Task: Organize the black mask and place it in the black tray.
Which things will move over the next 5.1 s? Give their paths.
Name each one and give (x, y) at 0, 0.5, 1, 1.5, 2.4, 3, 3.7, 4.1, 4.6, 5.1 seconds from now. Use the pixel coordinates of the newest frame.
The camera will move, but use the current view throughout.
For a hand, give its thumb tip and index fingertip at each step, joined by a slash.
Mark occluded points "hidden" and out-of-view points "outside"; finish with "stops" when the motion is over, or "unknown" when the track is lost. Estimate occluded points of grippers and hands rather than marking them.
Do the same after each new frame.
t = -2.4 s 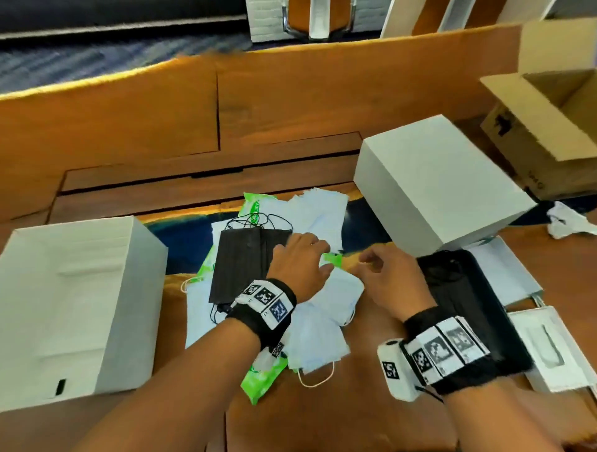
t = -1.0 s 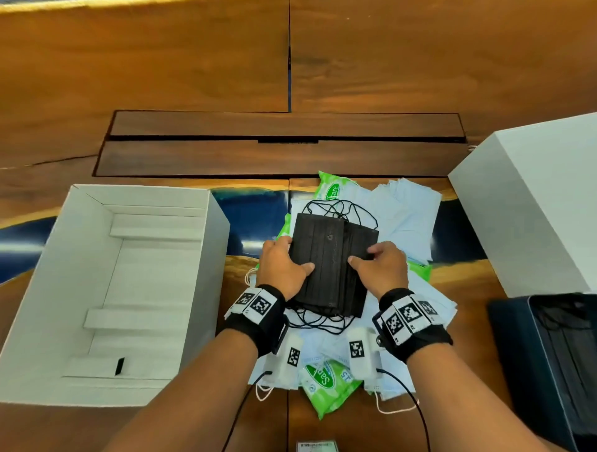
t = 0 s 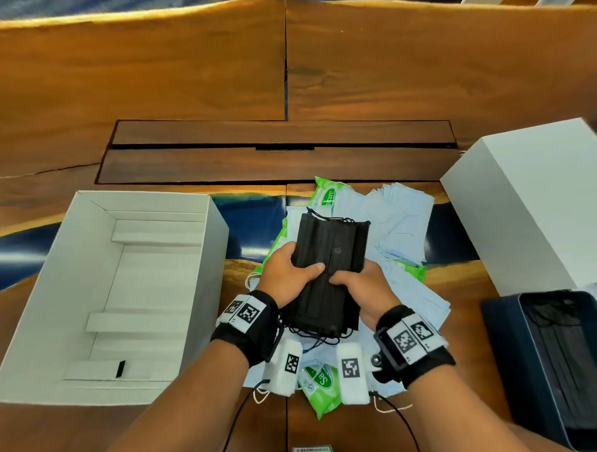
stack of black masks: (326, 273) (342, 304) (371, 290) (424, 290) (414, 298) (516, 332) (577, 366) (565, 351) (577, 371) (555, 371)
left hand: (322, 262)/(312, 250) (339, 252)/(342, 257) (338, 260)/(343, 256) (359, 254)/(373, 264) (385, 259)/(380, 273) (486, 313)/(476, 293) (568, 377)/(545, 342) (560, 377)/(531, 332) (552, 365)/(534, 360) (509, 369)/(519, 364)
right hand: (332, 281)/(327, 262) (337, 290)/(330, 276) (387, 303)/(384, 289) (437, 293)/(432, 280) (402, 296)/(407, 275) (542, 338)/(540, 329) outside/(586, 358) (564, 395)/(564, 361) outside outside

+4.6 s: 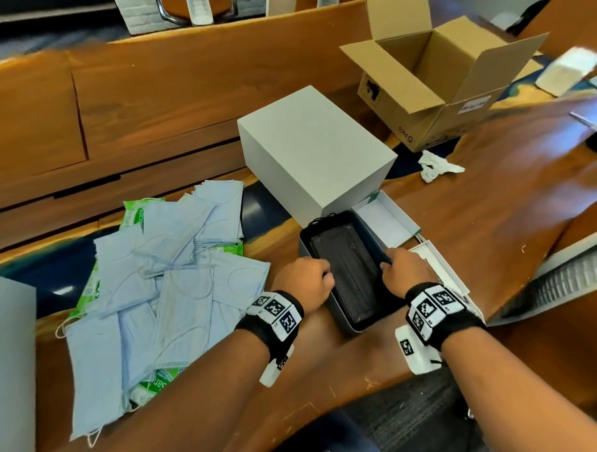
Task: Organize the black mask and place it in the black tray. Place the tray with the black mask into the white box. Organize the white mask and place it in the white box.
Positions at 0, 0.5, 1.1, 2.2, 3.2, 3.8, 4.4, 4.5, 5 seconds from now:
stack of black masks: (348, 270) (330, 278) (178, 286) outside outside outside outside outside outside
black tray: (350, 272) (333, 280) (182, 292) outside outside outside outside outside outside
left hand: (329, 274)/(324, 277) (296, 293)/(308, 286) (111, 307)/(137, 300) outside outside outside outside outside outside
right hand: (383, 264)/(388, 269) (369, 266)/(379, 275) (229, 259)/(242, 271) outside outside outside outside outside outside

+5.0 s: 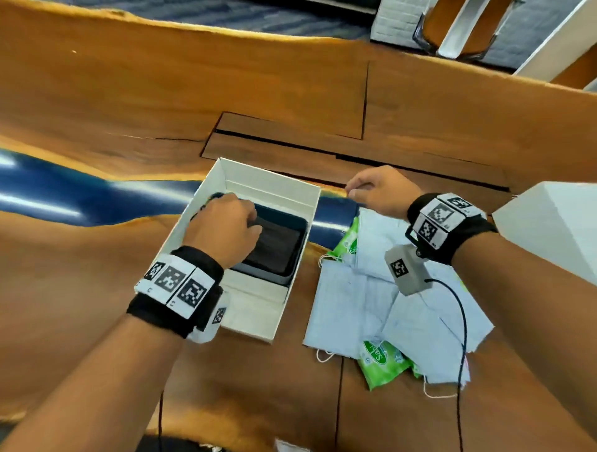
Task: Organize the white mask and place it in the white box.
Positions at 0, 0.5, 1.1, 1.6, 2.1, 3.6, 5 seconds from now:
stack of white masks: hidden (426, 312) (449, 313) (495, 301) (551, 309) (394, 302) (423, 296)
left hand: (262, 224)/(257, 219) (385, 293)/(361, 263) (361, 281)/(312, 278) (351, 304)/(322, 300) (342, 305)/(324, 296) (383, 287)/(383, 268) (391, 267)/(386, 256)
right hand: (354, 194)/(352, 197) (447, 293)/(451, 297) (453, 310)/(464, 308) (505, 298)/(509, 296) (557, 305)/(557, 298) (397, 302)/(431, 263) (451, 296)/(434, 278)

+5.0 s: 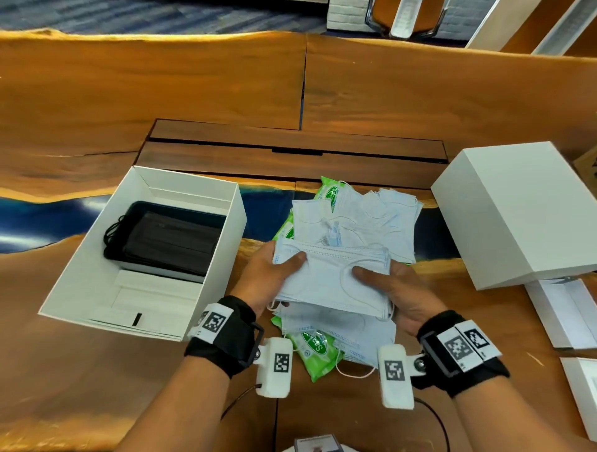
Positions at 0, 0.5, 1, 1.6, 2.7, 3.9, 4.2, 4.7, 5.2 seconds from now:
stack of white masks: (333, 278) (332, 247) (296, 263) (148, 277) (148, 297) stops
stack of white masks: hidden hidden hidden hidden hidden (357, 316) (364, 313) (377, 317) (381, 320)
white face mask: hidden hidden hidden hidden hidden (302, 278) (302, 278) (302, 278) (308, 290)
left hand: (303, 253)/(301, 243) (285, 231)/(297, 232) (295, 238)/(289, 229) (105, 275)/(108, 223) (130, 321)/(132, 311) (317, 286)/(310, 281) (340, 302)/(326, 285) (355, 314)/(346, 303) (298, 279)/(290, 276)
right hand: (353, 274)/(348, 258) (357, 256)/(363, 242) (298, 264)/(296, 249) (182, 263)/(177, 254) (159, 325)/(162, 329) (373, 287)/(379, 291) (376, 316)/(386, 310) (377, 305)/(378, 298) (381, 307)/(374, 292)

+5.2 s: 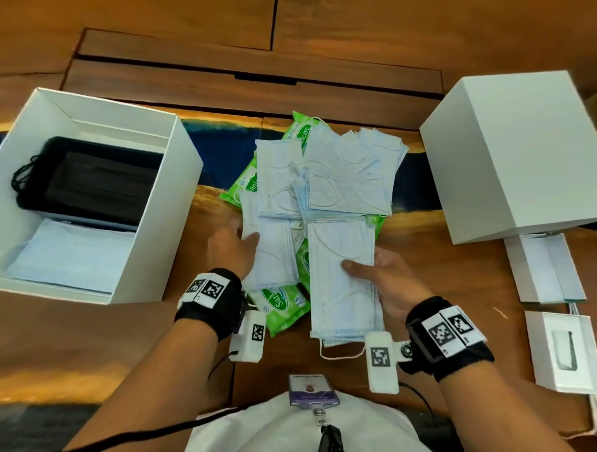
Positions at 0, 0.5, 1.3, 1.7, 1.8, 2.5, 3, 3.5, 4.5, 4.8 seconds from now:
stack of white masks: (343, 278) (281, 266) (346, 197) (343, 200) (344, 200) (306, 236) (270, 227) (289, 250) (274, 278) (276, 278)
white face mask: (269, 244) (247, 275) (273, 256) stops
left hand: (257, 232)/(250, 229) (263, 239)/(265, 235) (306, 208)/(295, 208) (303, 208)/(298, 196) (298, 204)/(300, 199) (248, 180)/(284, 191) (259, 215)/(262, 205) (253, 228)/(267, 226) (237, 202)/(245, 228) (214, 189)/(245, 224)
right hand: (344, 264)/(341, 247) (285, 243)/(279, 237) (350, 183)/(351, 185) (343, 192)/(346, 183) (347, 192)/(349, 176) (322, 217)/(315, 203) (300, 259)/(293, 245) (315, 275)/(310, 248) (303, 279)/(294, 260) (302, 267)/(290, 248)

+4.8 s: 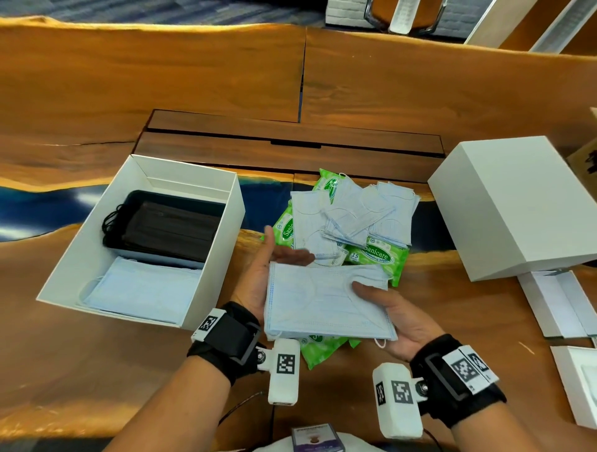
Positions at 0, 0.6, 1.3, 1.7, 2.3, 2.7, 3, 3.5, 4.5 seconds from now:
stack of white masks: (328, 301) (299, 276) (314, 263) (311, 253) (172, 260) (132, 286) (141, 295) (136, 289) (136, 287)
left hand: (274, 229)/(297, 257) (298, 253)/(301, 245) (311, 253)/(307, 242) (275, 224)/(262, 210) (127, 237)/(135, 237) (88, 264)/(99, 263) (91, 292)/(105, 279) (123, 292)/(125, 282) (298, 271)/(287, 270)
right hand: (353, 289)/(334, 278) (360, 285)/(361, 292) (328, 272)/(331, 262) (337, 276)/(332, 259) (223, 262)/(221, 257) (173, 283)/(165, 287) (174, 286)/(167, 289) (150, 315)/(156, 318) (317, 286)/(325, 277)

